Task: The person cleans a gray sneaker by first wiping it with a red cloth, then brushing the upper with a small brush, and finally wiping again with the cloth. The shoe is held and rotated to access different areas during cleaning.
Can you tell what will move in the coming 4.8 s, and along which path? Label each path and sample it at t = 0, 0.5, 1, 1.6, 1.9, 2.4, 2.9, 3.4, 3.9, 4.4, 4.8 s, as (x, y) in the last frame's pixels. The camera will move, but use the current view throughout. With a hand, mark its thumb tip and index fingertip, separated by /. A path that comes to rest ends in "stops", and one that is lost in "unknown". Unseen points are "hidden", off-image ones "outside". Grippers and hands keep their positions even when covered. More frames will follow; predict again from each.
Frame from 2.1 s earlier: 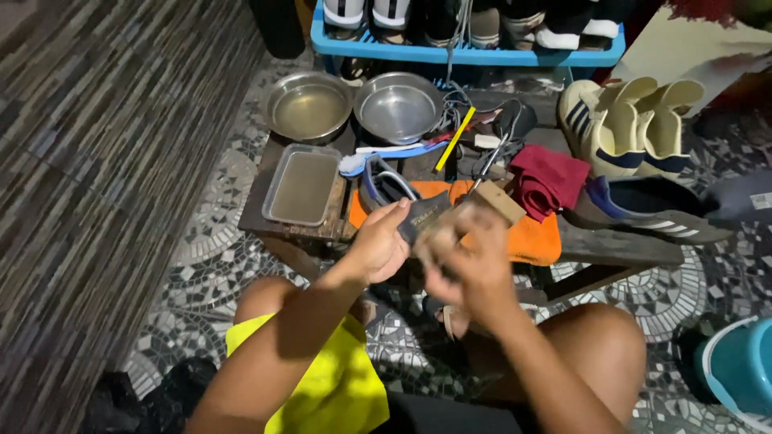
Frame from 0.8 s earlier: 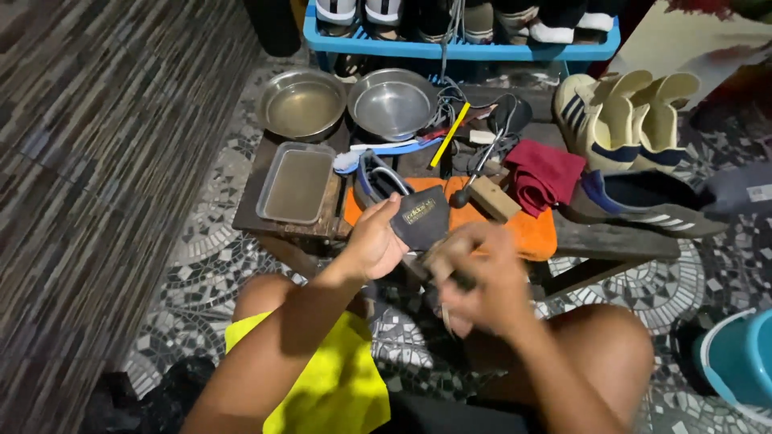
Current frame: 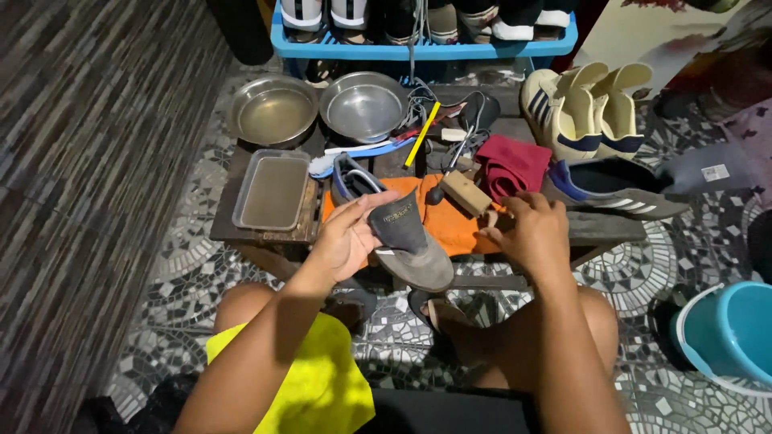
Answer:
gray sneaker with blue heel: (394, 227) (393, 226) (393, 226) (391, 223) (390, 222) (355, 180) stops
wooden brush with yellow bristles: (499, 217) (494, 216) (492, 214) (514, 204) stops
red cloth: (514, 165) (514, 165) (514, 165) (496, 161) (524, 106) (436, 208) (413, 222) (413, 243) (429, 226) (427, 244) (416, 226)
left hand: (364, 198)/(394, 192) (369, 205)/(396, 197) (372, 206)/(396, 196) (378, 212)/(396, 197) (381, 211)/(398, 199) (412, 237)/(402, 183) (400, 221)/(384, 170) (372, 240)/(387, 192) (422, 264)/(413, 199) (403, 266)/(400, 200) (404, 256)/(379, 194)
right hand: (487, 233)/(502, 204) (494, 224)/(506, 215) (493, 219)/(500, 200) (513, 180)/(511, 153) (544, 123)/(550, 98) (471, 199)/(462, 168) (453, 207)/(437, 157) (429, 271)/(418, 197) (468, 176)/(451, 186) (431, 301)/(421, 210) (432, 316)/(419, 198)

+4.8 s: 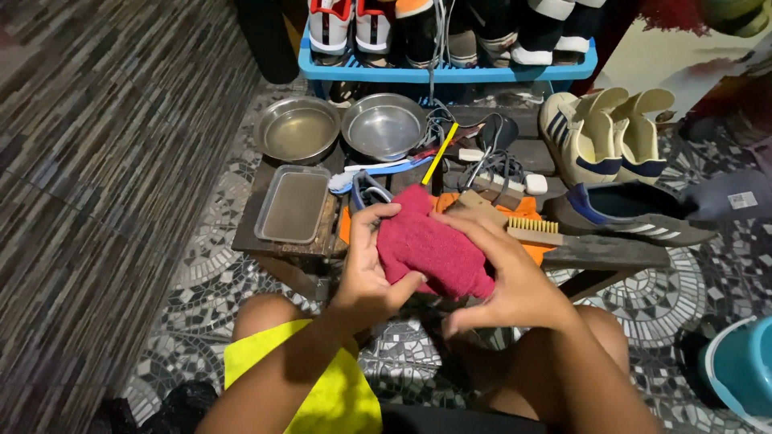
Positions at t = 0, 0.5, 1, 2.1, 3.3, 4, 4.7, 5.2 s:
gray sneaker with blue heel: (374, 195) (374, 195) (390, 217) (405, 241) (384, 221) (393, 242) (376, 213) (400, 238)
red cloth: (432, 247) (514, 233) (424, 241) (446, 231) (424, 264) (424, 230) (403, 261) (445, 229)
left hand: (419, 275)/(397, 212) (396, 227)/(389, 194) (401, 223)/(425, 228) (394, 208)/(421, 212) (391, 214)/(418, 222) (395, 211)/(424, 214) (397, 218)/(420, 228) (401, 213)/(428, 217)
right hand: (446, 336)/(435, 218) (521, 254)/(527, 211) (431, 249)/(427, 216) (447, 231)/(451, 215) (409, 314)/(407, 283) (420, 224)/(425, 214) (393, 270)/(390, 261) (436, 230)/(455, 220)

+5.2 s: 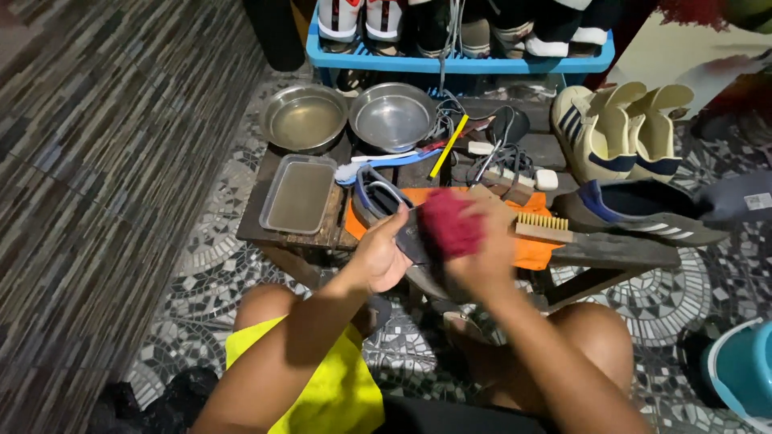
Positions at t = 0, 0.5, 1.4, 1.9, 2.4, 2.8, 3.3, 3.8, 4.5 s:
gray sneaker with blue heel: (408, 231) (414, 238) (417, 236) (409, 230) (407, 224) (409, 225) (393, 217) (407, 223) (405, 214)
red cloth: (452, 223) (490, 197) (496, 169) (445, 203) (440, 208) (452, 192) (442, 223) (399, 281) (396, 264)
left hand: (408, 205)/(434, 210) (397, 206)/(423, 209) (399, 205)/(425, 207) (402, 201)/(428, 202) (405, 201)/(433, 203) (395, 208)/(416, 210) (404, 193)/(433, 200) (396, 191)/(421, 213) (394, 200)/(422, 220)
right hand: (443, 224)/(464, 215) (473, 199)/(506, 179) (492, 176)/(515, 153) (447, 205)/(462, 197) (440, 215)/(453, 207) (446, 193)/(460, 187) (447, 218)/(453, 200) (395, 292)/(385, 282) (402, 315)/(391, 264)

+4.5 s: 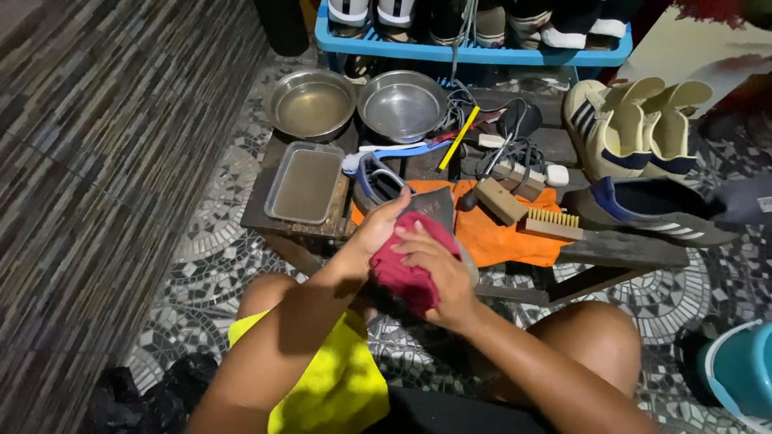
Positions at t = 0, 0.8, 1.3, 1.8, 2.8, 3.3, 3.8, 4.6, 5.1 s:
gray sneaker with blue heel: (416, 209) (390, 200) (370, 201) (411, 228) (423, 235) (389, 214) (419, 221) (389, 210) (400, 211)
red cloth: (408, 259) (416, 231) (399, 216) (466, 208) (536, 177) (448, 200) (493, 186) (463, 200) (490, 216)
left hand: (406, 194)/(433, 215) (411, 279)/(431, 244) (420, 265)/(423, 232) (433, 245)/(429, 199) (433, 225)/(451, 192) (443, 220)/(448, 196) (435, 217)/(428, 187) (426, 224)/(430, 196) (434, 214)/(436, 190)
right hand: (413, 311)/(401, 259) (416, 252)/(424, 215) (393, 213)/(406, 201) (462, 205)/(474, 191) (525, 168)/(547, 153) (442, 225)/(448, 199) (482, 185)/(507, 165) (453, 189)/(469, 173) (463, 190)/(474, 187)

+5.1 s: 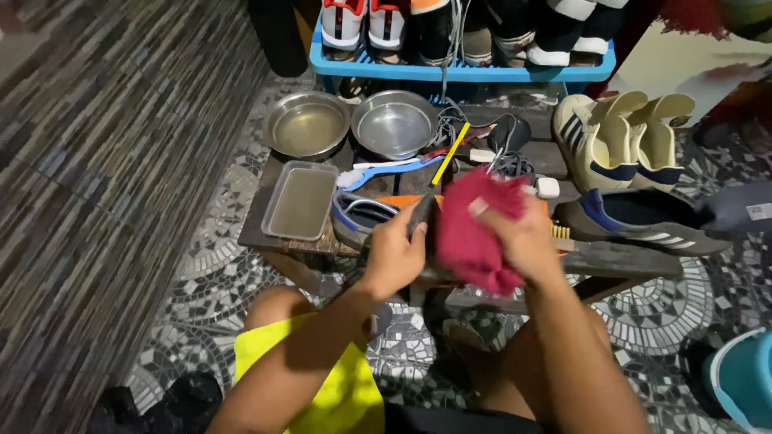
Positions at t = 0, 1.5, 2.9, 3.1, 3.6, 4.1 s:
gray sneaker with blue heel: (392, 225) (370, 221) (350, 216) (351, 215) (410, 224) (350, 214)
red cloth: (479, 229) (420, 192) (421, 228) (419, 243) (456, 252) (423, 233)
left hand: (425, 228)/(427, 204) (412, 226)/(421, 219) (406, 200)/(407, 205) (409, 202)/(404, 207) (403, 191)/(411, 205) (400, 203)/(402, 210)
right hand: (451, 204)/(463, 200) (417, 195)/(422, 181) (419, 245)/(414, 234) (427, 257)/(415, 249) (448, 260)/(454, 232) (415, 252)/(401, 238)

